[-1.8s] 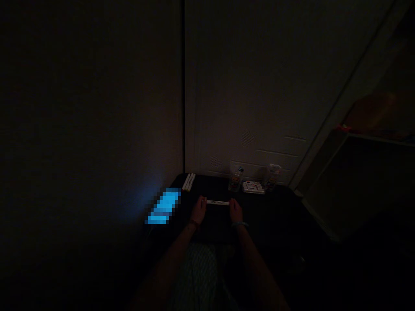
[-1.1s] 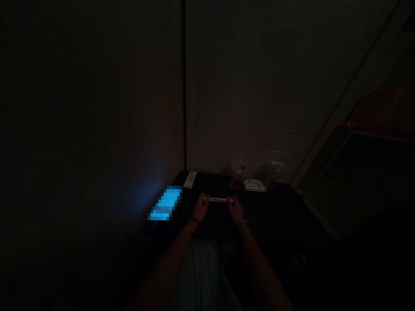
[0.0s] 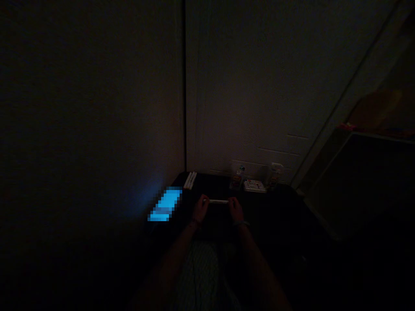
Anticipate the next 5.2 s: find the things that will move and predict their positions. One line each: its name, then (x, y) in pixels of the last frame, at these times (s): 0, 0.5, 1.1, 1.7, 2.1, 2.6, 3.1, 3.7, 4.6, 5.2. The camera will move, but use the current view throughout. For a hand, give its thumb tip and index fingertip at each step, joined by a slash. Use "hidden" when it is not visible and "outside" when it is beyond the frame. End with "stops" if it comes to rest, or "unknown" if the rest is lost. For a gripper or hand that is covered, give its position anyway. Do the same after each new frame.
white pen with dark print: (219, 201) (219, 201) (219, 200) (220, 200) (224, 199) (221, 197) (219, 196) (240, 167) hidden hidden
right hand: (231, 200)/(228, 201) (231, 199)/(228, 202) (232, 199)/(228, 199) (232, 199)/(230, 199) (238, 199)/(234, 196) (224, 197)/(224, 192) (224, 192)/(225, 188) (242, 160)/(244, 159) (200, 184)/(197, 180) (197, 192)/(199, 189)

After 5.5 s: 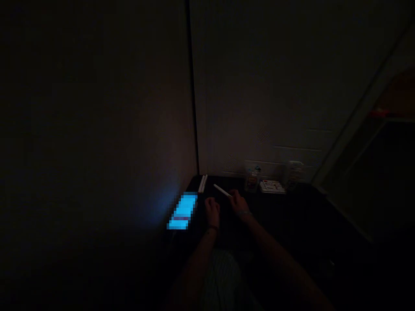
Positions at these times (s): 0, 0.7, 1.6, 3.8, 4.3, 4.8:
white pen: (224, 192) (235, 206) (236, 202) hidden hidden hidden
white pen: (204, 183) (204, 183) (204, 183) hidden (228, 188) (242, 203)
white pen: (201, 183) (201, 183) (201, 183) hidden (224, 190) (229, 195)
left hand: (213, 199)/(216, 200) (218, 198)/(224, 202) (220, 198)/(223, 203) unknown
right hand: (230, 198)/(229, 195) (253, 205)/(249, 207) (256, 203)/(252, 203) (246, 203)/(243, 201) (246, 202)/(244, 201) (255, 197)/(250, 199)

